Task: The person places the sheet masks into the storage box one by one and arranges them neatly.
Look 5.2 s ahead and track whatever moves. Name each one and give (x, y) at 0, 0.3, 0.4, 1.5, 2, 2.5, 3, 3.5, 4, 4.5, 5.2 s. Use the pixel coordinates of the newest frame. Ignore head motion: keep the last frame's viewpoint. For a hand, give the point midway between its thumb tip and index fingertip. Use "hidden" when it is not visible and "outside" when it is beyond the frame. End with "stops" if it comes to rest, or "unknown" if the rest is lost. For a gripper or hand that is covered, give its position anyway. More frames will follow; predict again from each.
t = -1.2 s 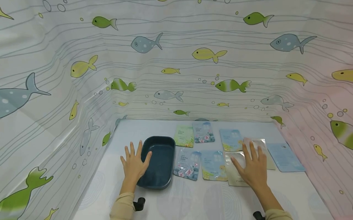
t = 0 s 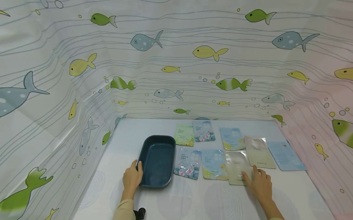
beige sheet mask packet: (239, 167) (239, 167) (239, 167) (237, 165) (233, 154) (210, 148) (188, 149) (176, 152) (166, 157) (162, 161) (158, 165)
right hand: (247, 171) (249, 174) (249, 175) (249, 177) (244, 166) (220, 160) (196, 160) (184, 161) (172, 167) (165, 168) (163, 173)

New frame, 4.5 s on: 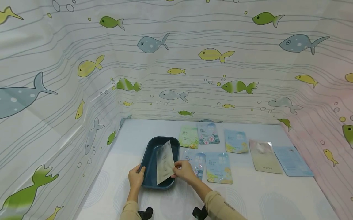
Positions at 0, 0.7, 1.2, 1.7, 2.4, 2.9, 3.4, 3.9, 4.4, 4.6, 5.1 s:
beige sheet mask packet: (165, 163) (162, 167) (162, 167) (161, 170) stops
right hand: (169, 169) (167, 175) (166, 175) (166, 176) (175, 171) (193, 166) (207, 165) (221, 169) (232, 176) (232, 179) (229, 182)

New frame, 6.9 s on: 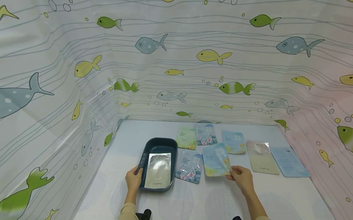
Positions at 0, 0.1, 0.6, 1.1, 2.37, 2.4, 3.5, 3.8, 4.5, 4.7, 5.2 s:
blue mask packet with yellow flowers: (216, 160) (216, 159) (210, 158) (202, 158) (183, 159) (182, 159) (170, 163) (166, 164) (162, 166) (160, 167) (158, 169)
right hand: (228, 171) (227, 170) (222, 170) (214, 168) (193, 168) (193, 168) (180, 171) (176, 172) (169, 172) (167, 172) (166, 175)

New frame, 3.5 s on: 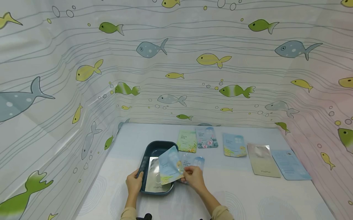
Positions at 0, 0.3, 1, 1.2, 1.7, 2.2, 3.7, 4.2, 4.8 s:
blue mask packet with yellow flowers: (171, 166) (167, 167) (162, 169) (161, 170) (159, 172) (158, 173) stops
right hand: (181, 174) (176, 175) (170, 175) (168, 175) (166, 178) (166, 178) (193, 176) (195, 179) (196, 181)

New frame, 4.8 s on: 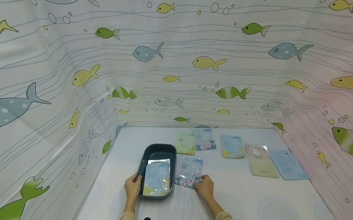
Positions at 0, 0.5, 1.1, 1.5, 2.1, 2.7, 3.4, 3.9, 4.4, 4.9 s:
blue mask packet with pink flowers: (189, 172) (188, 171) (188, 170) (190, 169) (190, 165) (186, 163) (181, 163) (175, 165) (168, 167) (164, 169)
right hand: (195, 183) (193, 184) (197, 181) (200, 180) (199, 176) (195, 174) (190, 174) (184, 176) (177, 177) (172, 179)

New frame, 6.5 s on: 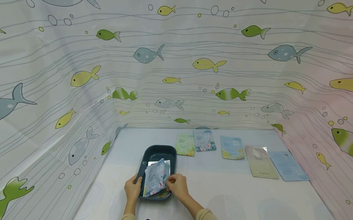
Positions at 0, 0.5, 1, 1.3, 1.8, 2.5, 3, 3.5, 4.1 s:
right hand: (163, 183) (162, 185) (163, 184) (170, 175) (186, 160) (189, 158) stops

